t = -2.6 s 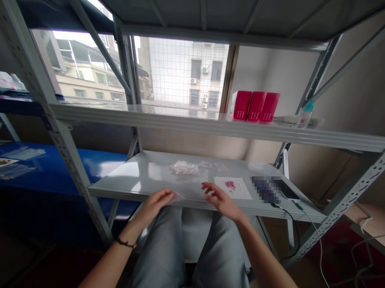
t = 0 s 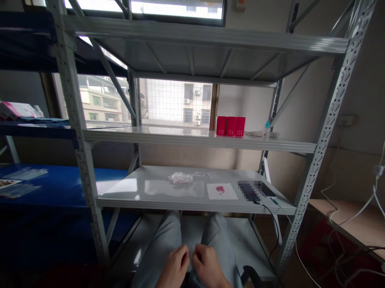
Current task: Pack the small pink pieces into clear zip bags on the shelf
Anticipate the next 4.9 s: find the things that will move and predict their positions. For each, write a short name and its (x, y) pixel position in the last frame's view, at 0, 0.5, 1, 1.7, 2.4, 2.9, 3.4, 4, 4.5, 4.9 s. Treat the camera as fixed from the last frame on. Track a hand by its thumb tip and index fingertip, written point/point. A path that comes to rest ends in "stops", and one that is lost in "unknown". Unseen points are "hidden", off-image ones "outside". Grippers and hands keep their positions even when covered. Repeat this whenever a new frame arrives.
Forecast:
clear zip bag: (191, 261) (188, 258) (188, 225) (190, 221) (183, 171) hidden hidden hidden hidden hidden
right hand: (194, 254)/(194, 264) (191, 264)/(188, 270) (191, 228)/(191, 233) (199, 226)/(195, 223) (221, 180)/(222, 189) (213, 184)/(216, 184) (219, 180)/(219, 184) (232, 259)/(233, 253) unknown

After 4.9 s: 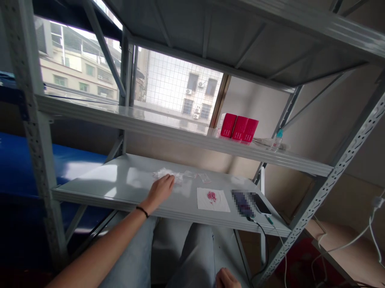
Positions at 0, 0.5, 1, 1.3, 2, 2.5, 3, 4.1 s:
clear zip bag: (174, 180) (157, 262) (161, 272) (164, 273) (193, 190) stops
left hand: (172, 183)/(176, 185) (155, 258)/(166, 252) outside/(167, 256) outside/(168, 259) (198, 189)/(198, 184) (197, 190)/(198, 186) stops

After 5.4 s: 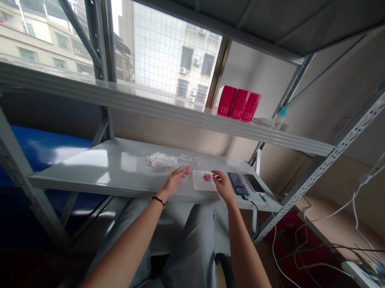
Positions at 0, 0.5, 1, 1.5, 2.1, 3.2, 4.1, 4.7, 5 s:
clear zip bag: (184, 174) (167, 221) (158, 247) (160, 252) (180, 183) stops
clear zip bag: hidden hidden hidden hidden hidden (164, 159) (157, 246) (158, 250) (159, 247)
left hand: (186, 170)/(191, 169) (170, 212)/(170, 216) (159, 233)/(154, 246) (164, 236)/(157, 253) (181, 175)/(174, 179) (161, 163)/(164, 164) (155, 239)/(167, 233) (155, 271)/(166, 237) (157, 266)/(166, 233)
right hand: (212, 177)/(208, 173) (174, 215)/(171, 216) (166, 234)/(168, 239) (161, 239)/(165, 245) (199, 215)/(204, 224) (198, 214)/(202, 224) (159, 257)/(151, 250) (167, 270)/(148, 263) (168, 267)/(151, 259)

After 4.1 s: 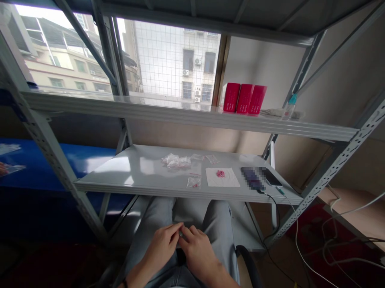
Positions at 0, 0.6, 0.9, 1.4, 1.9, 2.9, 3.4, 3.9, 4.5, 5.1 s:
clear zip bag: (180, 236) (182, 240) (183, 237) (196, 202) (215, 172) stops
left hand: (178, 230)/(188, 225) (182, 257)/(188, 229) (183, 253)/(187, 226) (199, 207)/(203, 195) (221, 169)/(220, 165) (221, 171)/(220, 167) (221, 171)/(220, 166) (217, 167)/(216, 165) stops
right hand: (184, 246)/(176, 240) (191, 256)/(175, 250) (192, 254)/(177, 247) (228, 181)/(223, 179) (225, 176)/(222, 176) (225, 174)/(223, 175) (226, 166)/(224, 167) (222, 172)/(219, 173) (220, 175)/(218, 177) (223, 166)/(221, 167)

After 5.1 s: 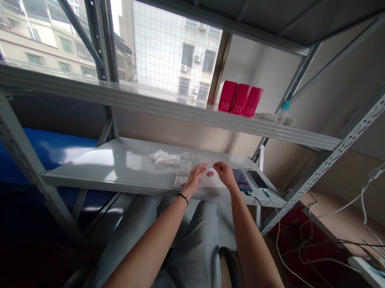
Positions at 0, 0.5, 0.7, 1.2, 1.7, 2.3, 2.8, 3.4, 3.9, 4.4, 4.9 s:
clear zip bag: (202, 172) (205, 183) (188, 215) (168, 238) (172, 240) (170, 243) (161, 211) (169, 179) stops
clear zip bag: hidden hidden hidden hidden hidden hidden hidden hidden (163, 158) (160, 240) (159, 243)
left hand: (207, 169)/(208, 166) (206, 179)/(212, 179) (192, 205)/(192, 211) (171, 225)/(166, 241) (172, 228)/(170, 240) (171, 231)/(166, 241) (165, 192)/(161, 197) (165, 168)/(164, 169) (162, 158)/(165, 160) (158, 237)/(169, 232) (158, 240)/(168, 232)
right hand: (213, 167)/(211, 168) (210, 182)/(205, 182) (196, 210)/(193, 212) (176, 226)/(179, 233) (177, 232)/(177, 233) (172, 233)/(183, 238) (186, 222)/(188, 224) (185, 232)/(188, 236) (189, 226)/(192, 233) (164, 258)/(154, 254) (159, 260)/(156, 254)

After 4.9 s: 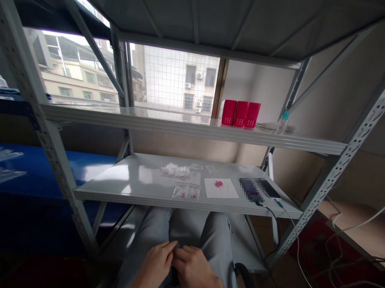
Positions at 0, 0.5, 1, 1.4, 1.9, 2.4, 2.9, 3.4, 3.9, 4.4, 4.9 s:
clear zip bag: (174, 254) (178, 253) (180, 240) (210, 181) (213, 182) (212, 182) stops
left hand: (173, 251)/(182, 244) (173, 273)/(180, 243) (180, 248)/(186, 231) (212, 179)/(213, 175) (217, 178)/(216, 176) (216, 177)/(216, 177) (214, 177)/(215, 177) stops
right hand: (175, 273)/(172, 266) (187, 276)/(174, 269) (214, 222)/(208, 220) (221, 183)/(218, 184) (217, 183)/(215, 185) (218, 183)/(216, 185) (219, 183)/(217, 185) (219, 172)/(215, 172) (217, 183)/(216, 186) (216, 183)/(215, 185) (219, 174)/(217, 175)

